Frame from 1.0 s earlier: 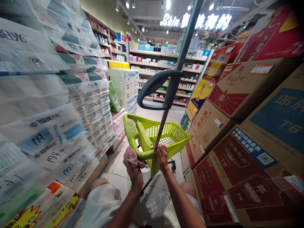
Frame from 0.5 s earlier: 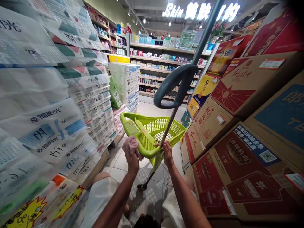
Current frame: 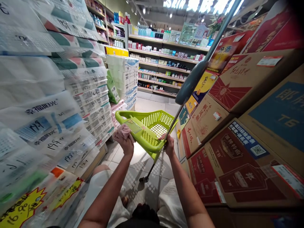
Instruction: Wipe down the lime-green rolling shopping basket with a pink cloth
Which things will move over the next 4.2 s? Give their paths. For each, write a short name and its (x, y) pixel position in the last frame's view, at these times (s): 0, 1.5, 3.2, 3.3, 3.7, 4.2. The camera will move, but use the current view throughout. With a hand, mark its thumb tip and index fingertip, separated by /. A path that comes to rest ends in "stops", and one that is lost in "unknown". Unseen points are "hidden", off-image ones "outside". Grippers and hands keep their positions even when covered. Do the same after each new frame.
lime-green rolling shopping basket: (149, 130) (155, 127) stops
pink cloth: (122, 133) (153, 126) (122, 134) (124, 135) (135, 137) (135, 138)
left hand: (128, 135)/(124, 132) (155, 127)/(151, 127) (142, 124)/(136, 127) (143, 125)/(137, 129) (138, 141)/(137, 138) (147, 125)/(142, 130)
right hand: (169, 136)/(160, 140) (163, 138)/(162, 143) (175, 135)/(170, 137) (177, 135)/(172, 137) (179, 134)/(174, 138) (177, 129)/(175, 128)

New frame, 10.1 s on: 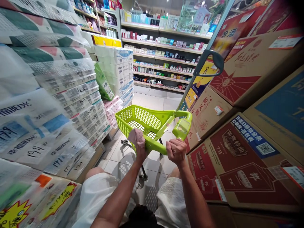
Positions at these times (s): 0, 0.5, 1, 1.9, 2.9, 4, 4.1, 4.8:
lime-green rolling shopping basket: (150, 125) (151, 129) (152, 129) (151, 134) (152, 134) (155, 135) stops
pink cloth: (136, 136) (134, 133) (137, 135) (131, 135) hidden hidden (135, 149) (140, 155)
left hand: (143, 139)/(140, 132) (143, 137)/(145, 132) (142, 137)/(146, 131) (134, 138)/(133, 134) unknown
right hand: (167, 142)/(169, 152) (178, 142)/(178, 150) (166, 142)/(162, 137) (170, 144)/(170, 149) (170, 143)/(171, 148) (161, 147)/(160, 142) (154, 149)/(154, 142) (141, 153)/(144, 157)

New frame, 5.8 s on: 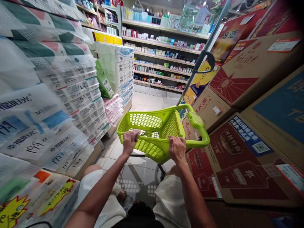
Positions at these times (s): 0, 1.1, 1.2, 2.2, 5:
pink cloth: (133, 134) (155, 139) (135, 135) (122, 139) (128, 136)
left hand: (132, 137)/(133, 133) (146, 143)/(152, 137) (135, 141)/(139, 134) (124, 140)/(124, 138) (128, 142)/(129, 142)
right hand: (173, 139)/(169, 138) (173, 140)/(168, 142) (169, 140)/(164, 142) (161, 141)/(158, 141) (141, 137)/(142, 140)

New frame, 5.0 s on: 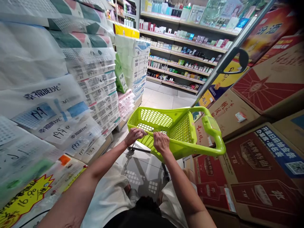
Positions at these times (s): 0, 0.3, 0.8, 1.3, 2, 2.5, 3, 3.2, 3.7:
pink cloth: (139, 132) (137, 136) (133, 143) (129, 143) (128, 130) (132, 136) (136, 144) (133, 127) (133, 126)
right hand: (154, 135)/(154, 138) (154, 136)/(153, 138) (160, 136)/(158, 139) (159, 134)/(154, 136) (149, 137)/(148, 141) (152, 142)/(150, 146) (157, 143)/(155, 149) (159, 144)/(157, 151) (160, 144)/(158, 150)

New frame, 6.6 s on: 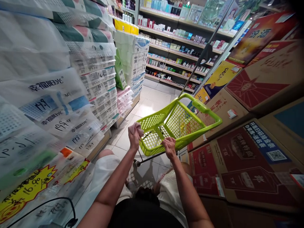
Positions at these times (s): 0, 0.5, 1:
right hand: (164, 141)/(160, 147) (170, 144)/(166, 151) (170, 144)/(168, 151)

